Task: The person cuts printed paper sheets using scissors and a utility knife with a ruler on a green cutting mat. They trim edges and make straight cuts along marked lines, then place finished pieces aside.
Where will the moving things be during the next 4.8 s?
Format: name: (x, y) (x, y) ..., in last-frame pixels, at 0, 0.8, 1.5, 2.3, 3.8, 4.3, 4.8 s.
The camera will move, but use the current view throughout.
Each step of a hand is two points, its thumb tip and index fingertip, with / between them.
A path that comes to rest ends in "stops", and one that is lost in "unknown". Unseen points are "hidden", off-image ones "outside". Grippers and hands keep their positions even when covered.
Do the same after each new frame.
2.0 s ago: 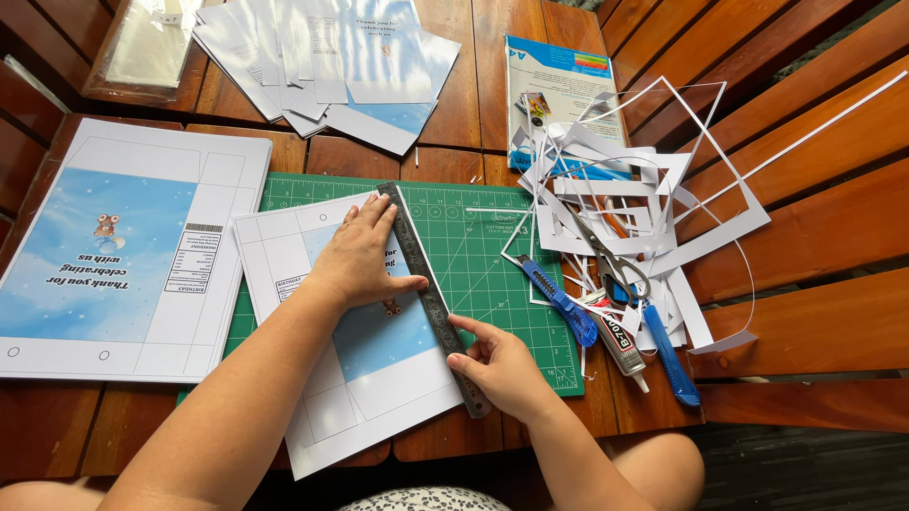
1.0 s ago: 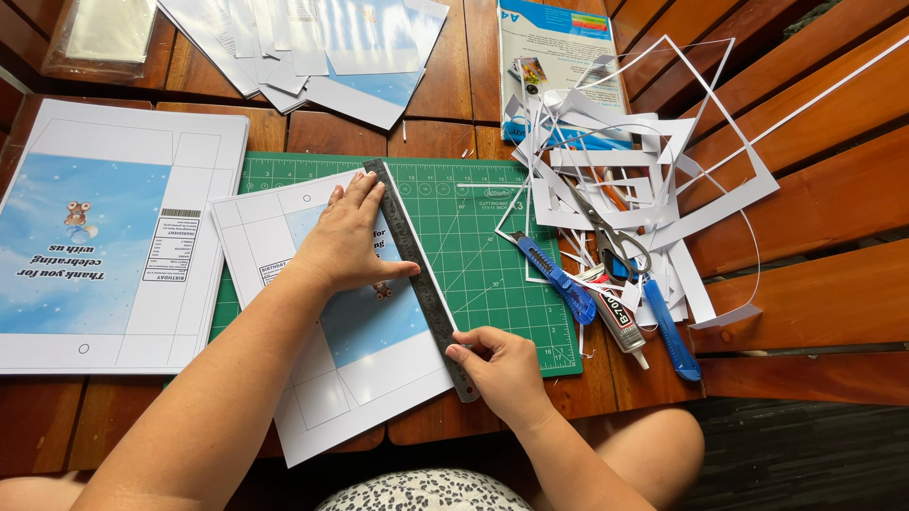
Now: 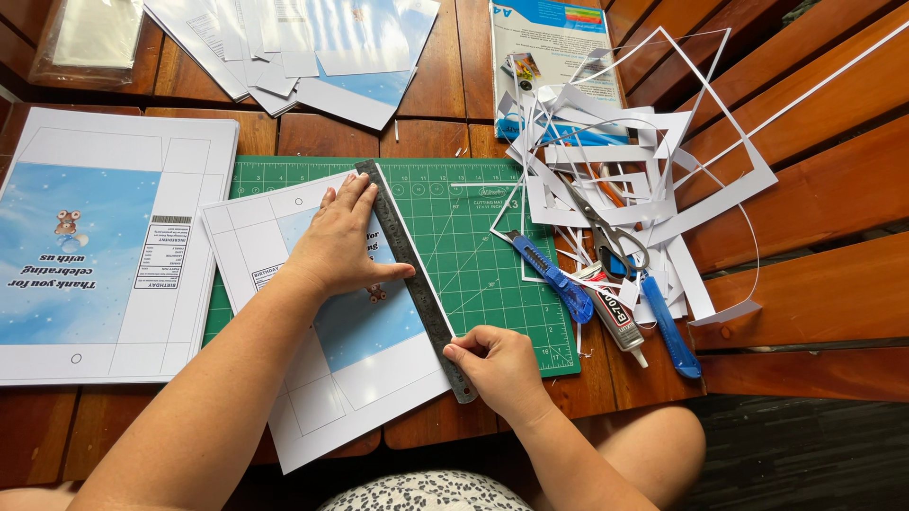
blue utility knife: (554, 278) (554, 278) (552, 271) (462, 188) (393, 184) stops
left hand: (412, 276)/(373, 184) (426, 292)/(378, 187) (435, 304)/(383, 200) (430, 305)/(381, 201) (400, 263)/(377, 198) stops
right hand: (446, 349)/(450, 354) (446, 346)/(456, 362) (553, 287)/(564, 269) (464, 206)/(467, 174) (402, 197)/(397, 169) stops

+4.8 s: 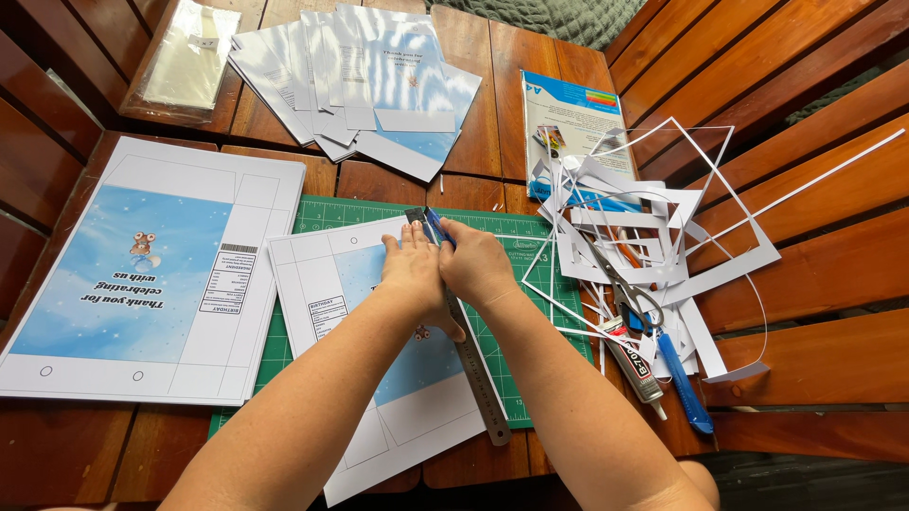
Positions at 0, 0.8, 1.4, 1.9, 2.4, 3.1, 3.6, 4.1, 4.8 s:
blue utility knife: (439, 231) (438, 232) (436, 232) (437, 234) (439, 237) (447, 257) (447, 257) (447, 267) (453, 289)
left hand: (449, 300)/(434, 244) (449, 297)/(436, 246) (451, 299)/(436, 246) (451, 299)/(436, 245) (454, 290)/(435, 244) (471, 339)/(431, 244) (469, 341)/(430, 243) (456, 334)/(429, 243) (460, 335)/(429, 243)
right hand: (446, 244)/(441, 221) (447, 247)/(439, 224) (447, 248)/(440, 226) (448, 253)/(440, 229) (450, 257)/(443, 233) (455, 274)/(448, 248) (454, 276)/(449, 250) (456, 285)/(451, 258) (467, 312)/(461, 283)

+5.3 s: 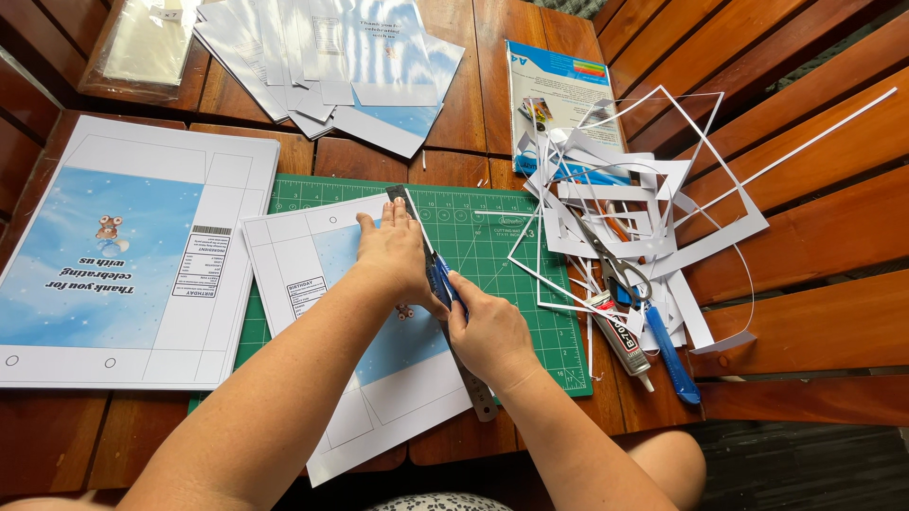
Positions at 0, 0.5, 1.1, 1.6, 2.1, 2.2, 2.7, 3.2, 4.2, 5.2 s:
blue utility knife: (445, 284) (446, 294) (449, 305) (456, 327) (461, 344) (462, 348) (463, 345) (470, 355) (480, 379) (487, 393)
left hand: (455, 319)/(412, 223) (457, 320)/(418, 235) (461, 339)/(419, 244) (463, 341)/(419, 243) (459, 342)/(419, 238) (458, 342)/(419, 238) (461, 350)/(424, 251) (462, 351)/(424, 249) unknown
right hand: (460, 310)/(452, 280) (461, 317)/(454, 286) (466, 325)/(458, 293) (476, 345)/(467, 312) (478, 360)/(471, 325) (479, 362)/(473, 327) (480, 365)/(473, 328) (485, 378)/(478, 339) (493, 401)/(489, 360) (500, 417)/(494, 374)

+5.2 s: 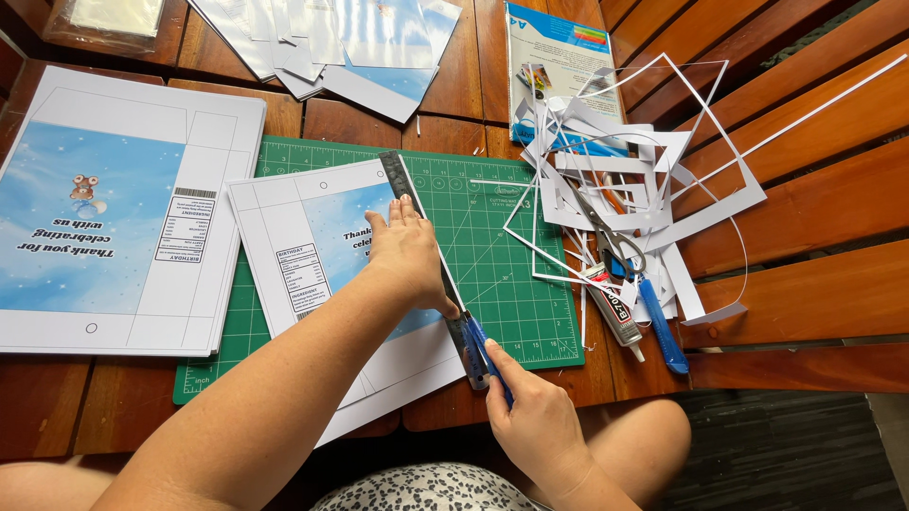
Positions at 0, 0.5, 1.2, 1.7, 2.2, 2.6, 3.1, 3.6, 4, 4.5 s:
metal ruler: (433, 271) (436, 270) (438, 268) (463, 260) (544, 197) (493, 232) (429, 264) (439, 262) stops
blue utility knife: (486, 355) (534, 300) stops
printed thank-you template sheets: (349, 298) (349, 298) (349, 298) (360, 292) (345, 264) (323, 295) (311, 275) stops
left hand: (459, 321)/(419, 216) (454, 301)/(412, 215) (308, 331)/(278, 316) (313, 316)/(288, 293) (260, 281)/(282, 234) (275, 239)/(296, 189) (376, 218)/(368, 163) (433, 252)/(402, 181) (439, 251)/(407, 177) (433, 243)/(405, 178)
right hand: (494, 384)/(488, 343) (537, 327)/(537, 294) (475, 365)/(480, 320) (480, 361)/(482, 323) (521, 335)/(529, 306) (498, 344)/(498, 316) (475, 348)/(466, 316) (483, 346)/(474, 314) stops

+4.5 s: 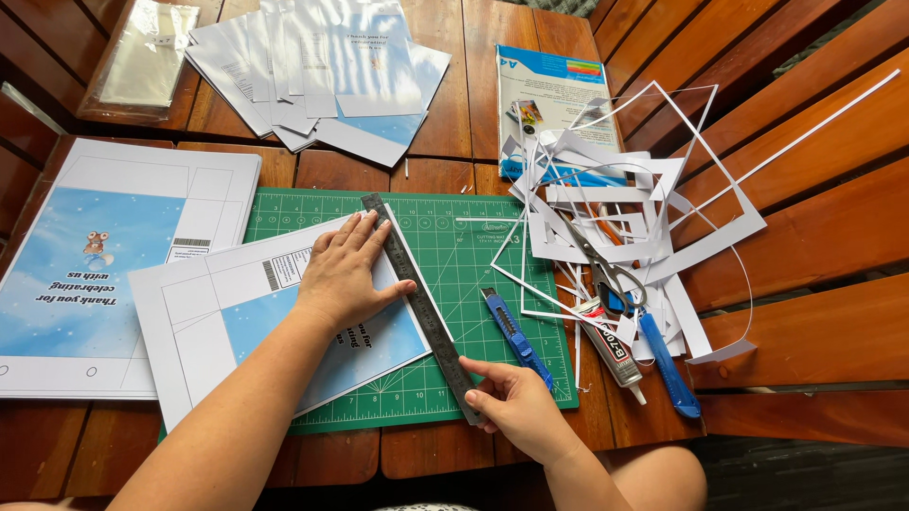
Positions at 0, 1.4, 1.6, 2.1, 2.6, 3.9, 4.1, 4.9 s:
blue utility knife: (518, 338) (518, 338) (518, 338) (518, 338) (518, 338) (512, 336) (489, 304) (400, 238)
left hand: (415, 285)/(389, 223) (422, 303)/(386, 221) (422, 302)/(385, 221) unknown
right hand: (467, 395)/(458, 360) (463, 397)/(453, 368) (464, 397)/(452, 368) (466, 396)/(451, 368) (467, 396)/(451, 369) (511, 359)/(525, 340) (487, 334)/(502, 314) (420, 259)/(413, 225)

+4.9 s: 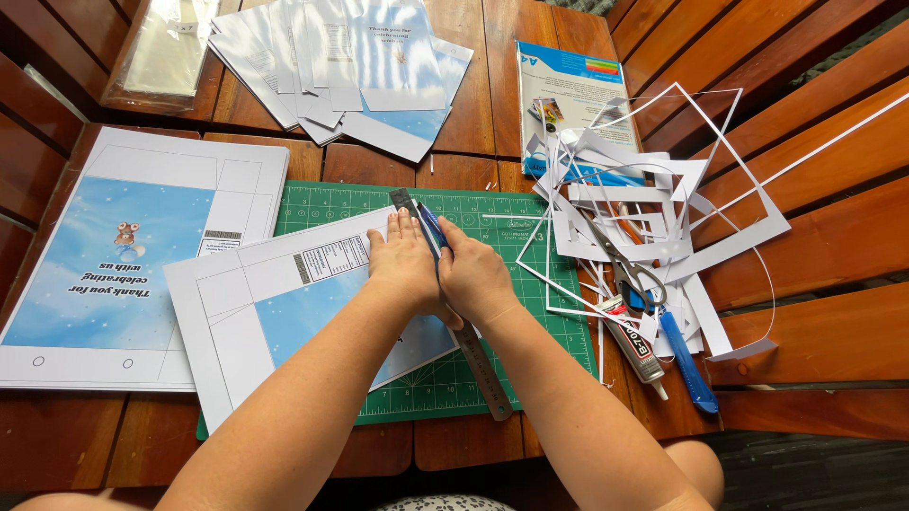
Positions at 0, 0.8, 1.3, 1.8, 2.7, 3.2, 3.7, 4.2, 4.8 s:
blue utility knife: (435, 233) (430, 230) (428, 230) (430, 236) (439, 257) (447, 274) (454, 290) (468, 315) (478, 334)
left hand: (446, 299)/(417, 220) (434, 270)/(421, 221) (432, 266)/(423, 221) (432, 268)/(422, 222) (434, 281)/(418, 223) (448, 310)/(419, 226) (460, 321)/(418, 227) (470, 328)/(418, 228) (469, 330)/(416, 223)
right hand: (449, 254)/(441, 220) (443, 242)/(434, 219) (441, 245)/(432, 221) (445, 250)/(436, 226) (453, 273)/(445, 247) (462, 295)/(453, 265) (472, 315)/(462, 284) (487, 340)/(475, 307) (494, 360)/(481, 325)

